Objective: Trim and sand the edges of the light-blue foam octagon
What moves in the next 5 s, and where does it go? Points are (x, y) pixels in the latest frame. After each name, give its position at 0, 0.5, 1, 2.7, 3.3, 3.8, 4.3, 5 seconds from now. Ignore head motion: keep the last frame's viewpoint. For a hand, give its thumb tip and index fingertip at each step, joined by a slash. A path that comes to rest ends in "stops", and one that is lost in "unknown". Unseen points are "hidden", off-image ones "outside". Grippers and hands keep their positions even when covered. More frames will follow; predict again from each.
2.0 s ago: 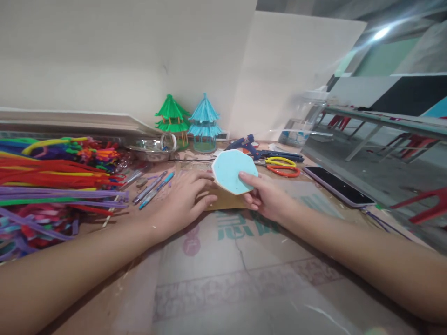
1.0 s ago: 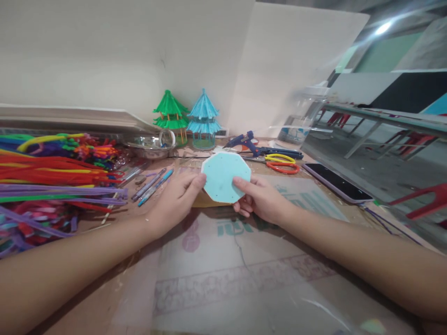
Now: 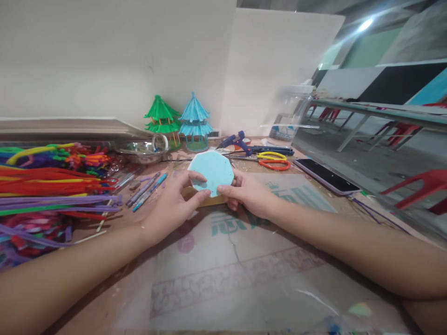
light-blue foam octagon: (211, 173) (210, 171) (210, 170) (164, 125) (148, 134) (162, 147) stops
small metal thread snips: hidden hidden hidden hidden (219, 125) (211, 164) stops
left hand: (206, 189)/(203, 183) (204, 189)/(200, 184) (203, 189)/(200, 183) (154, 128)/(159, 121) (133, 124)/(130, 125) (149, 134)/(148, 139) stops
right hand: (214, 190)/(218, 179) (213, 198)/(217, 186) (215, 194)/(217, 185) (228, 168)/(226, 168) (230, 129)/(210, 112) (214, 165)/(208, 155) (213, 168)/(207, 155) (213, 169)/(209, 157)

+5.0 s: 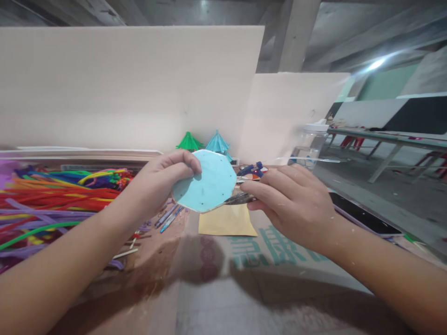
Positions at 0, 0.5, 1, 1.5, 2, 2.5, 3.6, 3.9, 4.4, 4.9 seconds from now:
light-blue foam octagon: (205, 181) (206, 183) (206, 185) (205, 183) (207, 187) stops
small metal thread snips: (242, 198) (240, 203) (240, 205) (240, 206) (239, 208) stops
left hand: (197, 171)/(194, 175) (198, 173)/(196, 176) (199, 175)/(196, 177) (196, 175)/(194, 176) (198, 177)/(197, 179) (200, 178)/(199, 182) stops
right hand: (245, 200)/(240, 189) (245, 204)/(239, 194) (243, 204)/(239, 196) (246, 210)/(240, 197) (244, 211)/(241, 199) (242, 211)/(240, 201) (241, 215)/(240, 203) (244, 215)/(241, 203) stops

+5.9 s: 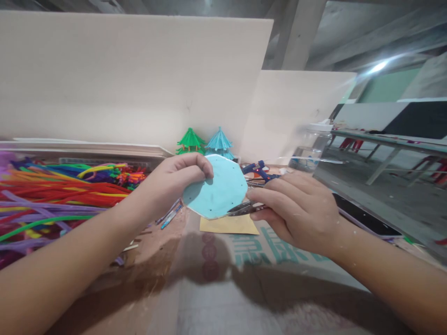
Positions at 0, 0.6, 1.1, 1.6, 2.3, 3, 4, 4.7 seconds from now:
light-blue foam octagon: (215, 186) (216, 187) (212, 184) (212, 184) (214, 185) (194, 143) (254, 188) (250, 195)
small metal thread snips: (245, 207) (245, 209) (250, 206) (248, 206) (245, 210) (212, 214) hidden hidden
left hand: (206, 176)/(205, 179) (208, 176)/(207, 180) (204, 173)/(203, 176) (203, 174)/(202, 176) (206, 175)/(205, 178) (185, 148)/(186, 140) (219, 217)/(223, 210) (228, 225)/(229, 219)
right hand: (252, 213)/(248, 200) (250, 212)/(247, 202) (259, 210)/(252, 198) (255, 209)/(249, 197) (252, 215)/(249, 201) (227, 213)/(209, 207) (255, 183)/(251, 186) (249, 201)/(244, 191)

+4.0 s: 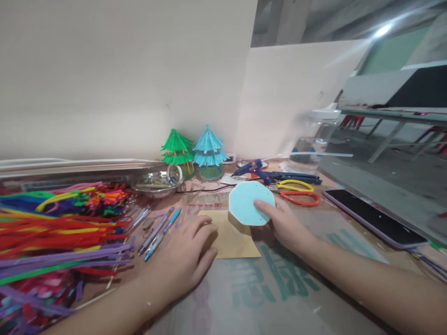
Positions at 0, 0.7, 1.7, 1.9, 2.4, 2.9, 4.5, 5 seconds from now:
light-blue foam octagon: (251, 203) (247, 209) (245, 211) (246, 211) (241, 211) (238, 208) (242, 217) (253, 200)
left hand: (212, 245)/(217, 233) (223, 253)/(224, 242) (224, 250)/(230, 240) (225, 251)/(230, 241) (227, 251)/(231, 231) stops
right hand: (252, 200)/(247, 198) (246, 218)/(240, 203) (244, 223)/(237, 214) (243, 223)/(245, 227) (239, 226)/(238, 227) (238, 222)/(243, 225) (241, 232)/(242, 234) (244, 210)/(252, 212)

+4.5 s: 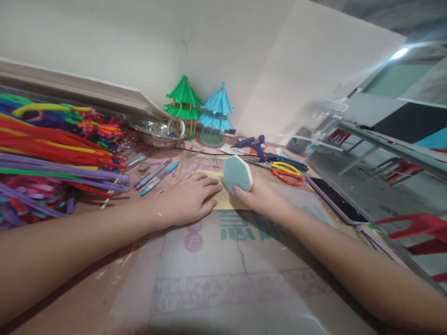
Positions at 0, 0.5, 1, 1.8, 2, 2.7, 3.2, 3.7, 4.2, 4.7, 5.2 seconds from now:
light-blue foam octagon: (237, 175) (252, 161) (245, 165) (237, 166) (241, 181) (234, 165) (237, 167) (241, 163) (235, 170) (234, 173) (231, 168)
left hand: (217, 200)/(222, 189) (217, 199)/(221, 187) (217, 198)/(221, 187) (217, 199)/(218, 191) (217, 198)/(220, 191) (216, 198)/(218, 190) (216, 198)/(217, 190) (215, 197)/(218, 188) (221, 190)/(213, 181) (210, 168)/(207, 183) (215, 174)/(208, 183)
right hand: (233, 186)/(234, 189) (242, 168)/(248, 172) (238, 172)/(238, 163) (234, 179)/(229, 175) (236, 190)/(232, 186) (233, 180)/(228, 175) (236, 183)/(230, 179) (232, 168)/(235, 171) (235, 173)/(229, 182) (233, 178)/(228, 185) (240, 168)/(236, 183)

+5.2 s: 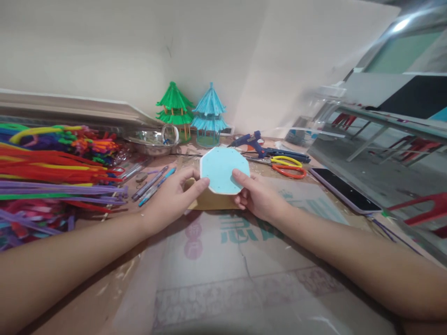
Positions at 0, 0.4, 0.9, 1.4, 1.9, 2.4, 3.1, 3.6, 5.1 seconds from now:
light-blue foam octagon: (224, 170) (223, 168) (219, 161) (224, 196) (220, 181) (222, 182) (216, 201) (220, 204) (231, 172)
left hand: (208, 179)/(203, 189) (213, 182)/(211, 186) (216, 187)/(214, 188) (213, 183)/(207, 176) (210, 182)/(199, 181) (211, 184)/(200, 183) (212, 178)/(200, 186) (208, 174)/(203, 193) (217, 208)/(224, 206)
right hand: (231, 170)/(232, 185) (234, 168)/(235, 178) (238, 167)/(230, 172) (234, 162)/(220, 164) (227, 172)/(228, 172) (240, 156)/(237, 155) (222, 184)/(228, 195) (223, 182)/(228, 193) (228, 177)/(225, 171)

